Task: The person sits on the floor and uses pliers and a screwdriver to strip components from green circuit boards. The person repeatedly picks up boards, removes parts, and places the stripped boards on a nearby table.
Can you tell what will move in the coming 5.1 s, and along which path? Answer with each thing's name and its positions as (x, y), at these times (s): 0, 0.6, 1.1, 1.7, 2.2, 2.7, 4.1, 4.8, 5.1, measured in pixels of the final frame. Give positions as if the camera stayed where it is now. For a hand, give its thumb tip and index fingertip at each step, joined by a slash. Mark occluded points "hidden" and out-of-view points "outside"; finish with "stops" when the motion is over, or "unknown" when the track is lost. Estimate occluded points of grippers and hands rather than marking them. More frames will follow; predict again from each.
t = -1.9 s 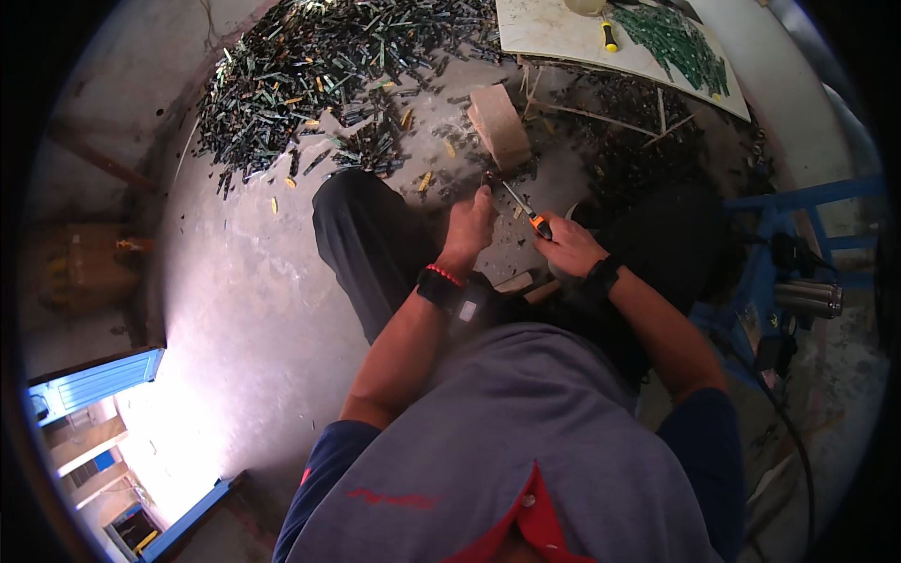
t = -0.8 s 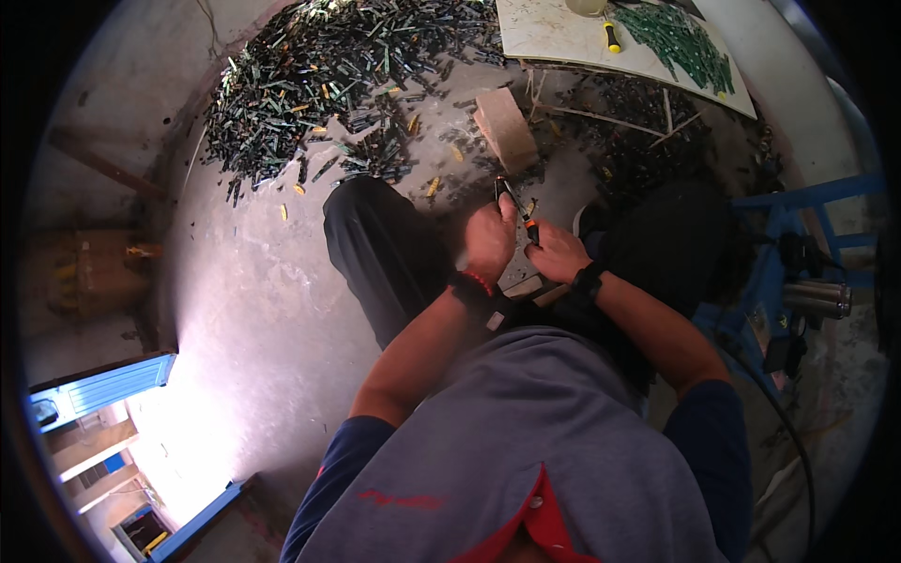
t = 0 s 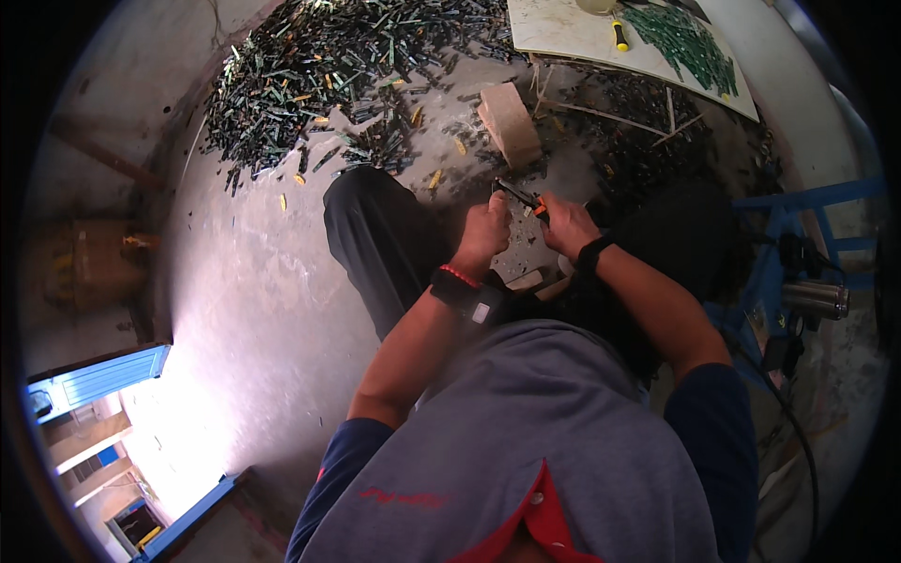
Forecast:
orange and black pliers: (541, 208) (565, 203) (554, 217) (552, 222) (550, 222) (548, 219) (551, 221) (577, 170) (580, 92)
left hand: (500, 189)/(504, 223) (499, 194)/(497, 223) (496, 182)/(500, 209) (506, 190)/(506, 214) (509, 191)/(507, 217) (513, 191)/(507, 221) (519, 206)/(511, 225) (510, 190)/(498, 211) (505, 178)/(508, 209)
right hand: (544, 223)/(547, 205) (570, 212)/(571, 195) (554, 241)/(544, 240) (556, 246)/(539, 247) (551, 243)/(541, 249) (548, 233)/(543, 249) (547, 231)/(551, 249) (571, 180)/(572, 193) (577, 110)/(595, 111)

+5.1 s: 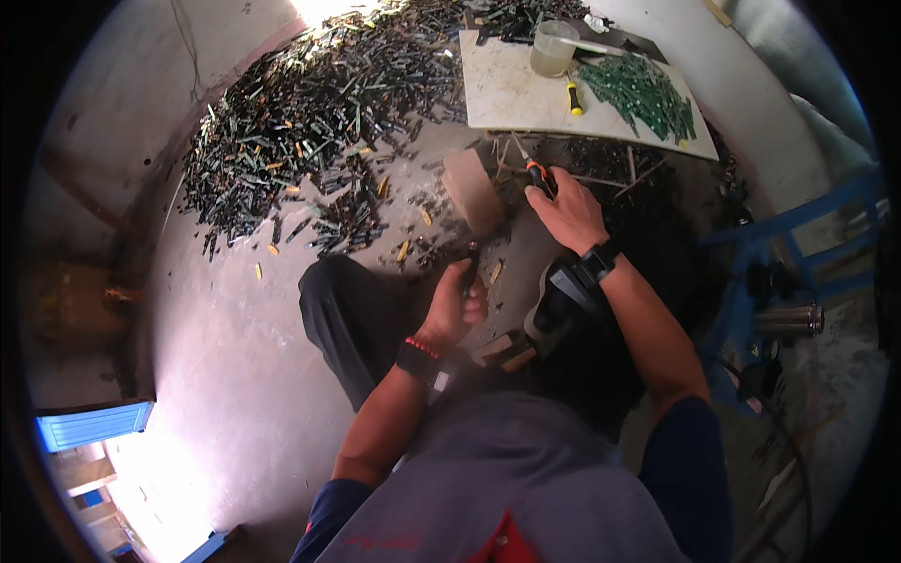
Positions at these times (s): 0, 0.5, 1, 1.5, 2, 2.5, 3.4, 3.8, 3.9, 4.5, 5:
orange and black pliers: (535, 169) (535, 95) (528, 89) stops
green circuit board in black casing: (470, 267) (460, 184) (453, 163) (481, 155) (472, 153) (483, 163) (461, 157) (474, 139) (476, 137) (489, 135) (484, 137)
left hand: (465, 261)/(468, 292) (444, 171)/(460, 201) (436, 148)/(455, 176) (483, 137)/(487, 177) (464, 135)/(479, 162) (470, 139)/(493, 172) (435, 130)/(469, 157) (432, 128)/(464, 159) (429, 127)/(460, 157) (463, 138)/(477, 170) (464, 140)/(477, 171)
right hand: (532, 189)/(551, 185) (529, 110)/(552, 107) (525, 103)/(544, 94) (495, 138)/(491, 143) (485, 130)/(475, 139) (490, 136)/(476, 142) (475, 153)/(479, 148) (482, 142)/(482, 139) (490, 137)/(490, 137) (498, 126)/(497, 122) (505, 119)/(497, 124)

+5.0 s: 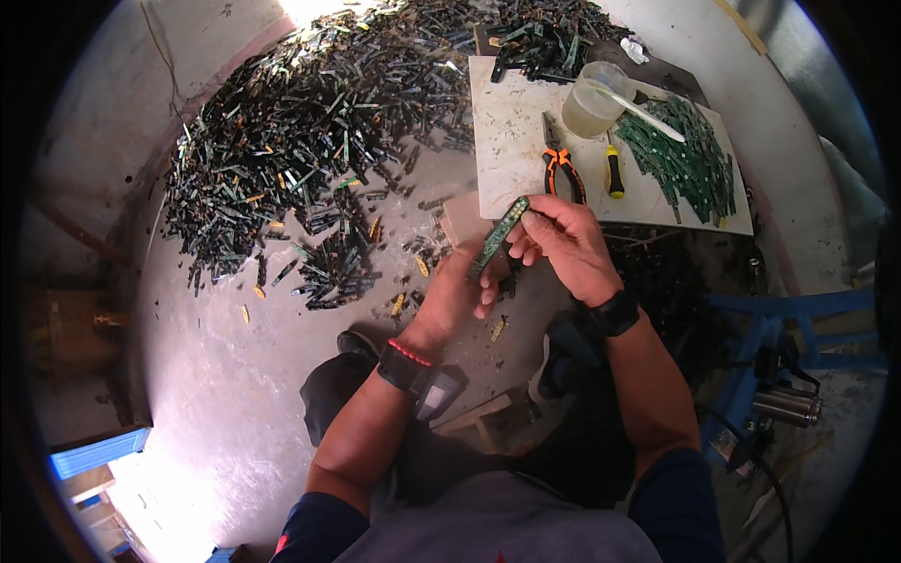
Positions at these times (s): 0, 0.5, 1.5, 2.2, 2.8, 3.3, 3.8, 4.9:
green circuit board in black casing: (498, 235) (503, 239) (498, 260) (502, 272) (493, 269) (496, 253) (474, 254) (483, 249)
yellow and black screwdriver: (612, 151) (612, 151) (612, 151) (612, 151) (612, 151) (612, 151) (612, 151) (661, 201)
left hand: (472, 235)/(486, 276) (476, 236)/(479, 288) (481, 261)/(474, 304) (482, 267)/(474, 320) (474, 263)/(459, 317) (448, 238)/(469, 263) (435, 221)/(452, 246) (442, 224)/(453, 254)
right hand: (528, 216)/(516, 216) (535, 213)/(515, 211) (527, 233)/(508, 236) (540, 244)/(519, 241) (531, 239)/(515, 239) (536, 237)/(530, 239) (508, 264)/(504, 253) (677, 222)/(667, 217)

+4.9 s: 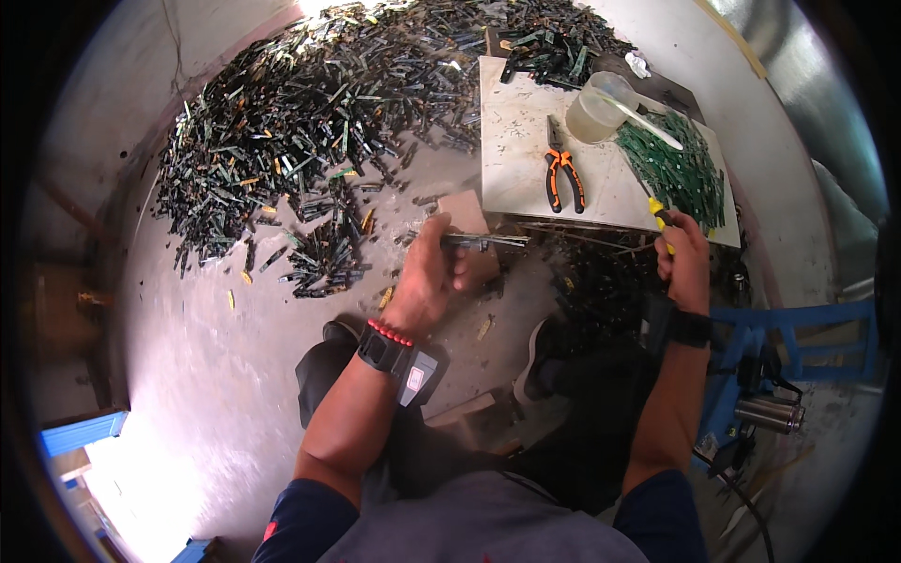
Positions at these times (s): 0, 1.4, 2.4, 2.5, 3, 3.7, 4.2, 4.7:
green circuit board in black casing: (483, 241) (472, 235) (477, 242) (477, 242) (472, 246) (469, 243) (457, 252) (453, 247)
yellow and black screwdriver: (656, 207) (602, 254) (603, 260) (602, 260) (578, 267) (555, 270) (553, 277) (540, 276)
left hand: (444, 214)/(453, 244) (433, 218)/(450, 237) (438, 221)/(452, 253) (438, 223)/(452, 250) (442, 224)/(453, 247) (432, 221)/(439, 240) (432, 225)/(438, 242) (417, 221)/(425, 239)
right hand: (670, 228)/(660, 223) (630, 251)/(612, 249) (633, 248)/(612, 252) (630, 247)/(610, 251) (597, 272)/(588, 259) (570, 278)/(559, 264) (569, 277)/(554, 270) (554, 281)/(542, 265)

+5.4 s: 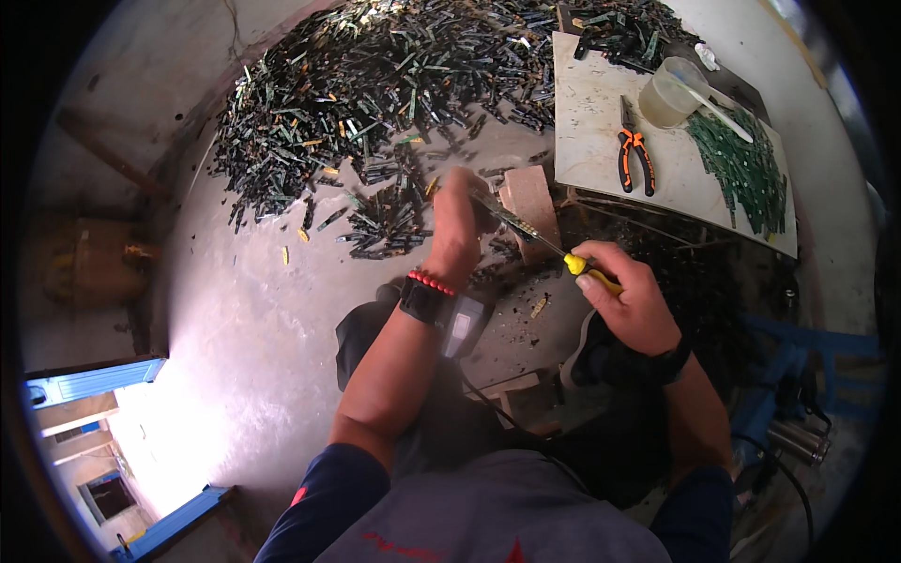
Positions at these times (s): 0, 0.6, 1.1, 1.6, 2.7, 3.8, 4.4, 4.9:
yellow and black screwdriver: (574, 263) (545, 270) (541, 267) (539, 268) (551, 263) (566, 264) (574, 263) (561, 259)
left hand: (472, 175)/(482, 190) (467, 161)/(470, 188) (461, 158)/(470, 179) (461, 159)/(467, 181) (466, 162)/(473, 182) (462, 164)/(467, 177) (464, 163)/(470, 176) (464, 165)/(478, 179)
right hand: (588, 279)/(583, 254) (561, 281)/(551, 270) (553, 289)/(549, 263) (545, 279)/(541, 261) (558, 276)/(554, 260) (579, 267)/(566, 263) (591, 265)/(576, 265) (574, 260)/(560, 263)

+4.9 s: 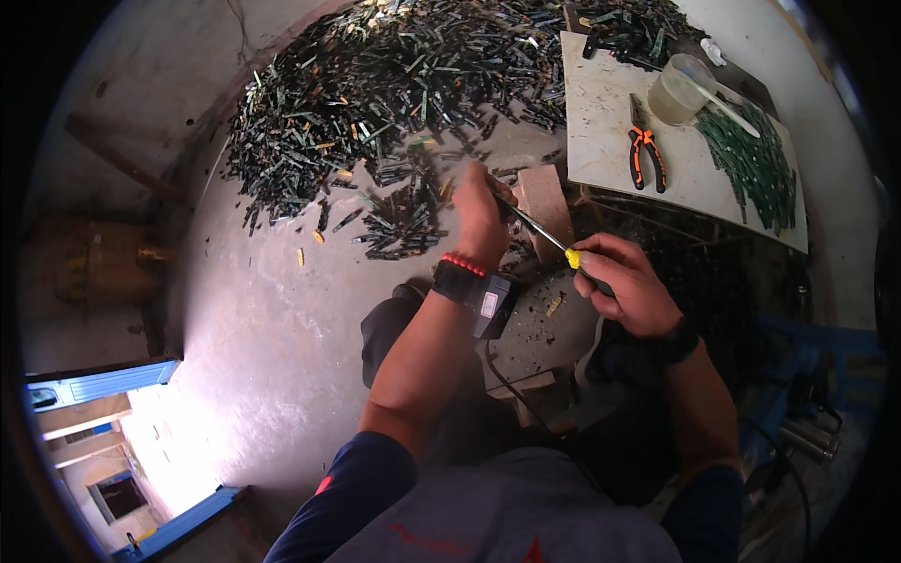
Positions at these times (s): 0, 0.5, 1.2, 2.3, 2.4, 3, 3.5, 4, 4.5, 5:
green circuit board in black casing: (508, 207) (506, 210) (510, 209) (521, 217) (521, 215) (528, 218) (523, 213) (531, 217) (535, 189) (540, 185)
yellow and black screwdriver: (574, 258) (559, 262) (553, 259) (558, 256) (560, 257) (575, 258) (578, 260) (564, 250) (553, 237) (557, 233)
left hand: (477, 166)/(491, 179) (474, 164)/(482, 179) (473, 155)/(486, 169) (508, 169)/(513, 192) (508, 169)/(513, 194) (508, 170)/(516, 191) (496, 167)/(510, 186) (510, 169)/(526, 190) (504, 160)/(542, 187) (523, 175)/(557, 197)
right hand: (587, 258)/(574, 261) (564, 268)/(562, 263) (558, 278)/(558, 256) (568, 262)/(560, 251) (572, 263)/(558, 254) (585, 264)/(573, 252) (591, 264)/(571, 263) (573, 258)/(556, 232) (556, 248)/(556, 217) (557, 238)/(561, 205)

